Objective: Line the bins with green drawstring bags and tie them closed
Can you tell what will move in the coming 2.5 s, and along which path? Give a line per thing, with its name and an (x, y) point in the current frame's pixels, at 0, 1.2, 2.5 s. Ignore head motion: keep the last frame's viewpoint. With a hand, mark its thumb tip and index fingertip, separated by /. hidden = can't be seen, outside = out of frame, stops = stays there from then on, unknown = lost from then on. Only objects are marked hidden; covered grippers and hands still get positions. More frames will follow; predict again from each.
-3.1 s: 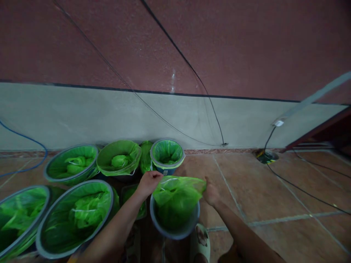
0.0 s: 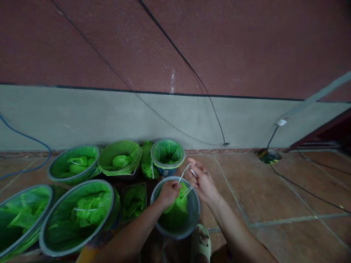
left hand: (180, 186)/(181, 193) (177, 188)/(185, 190) (175, 180)/(171, 188)

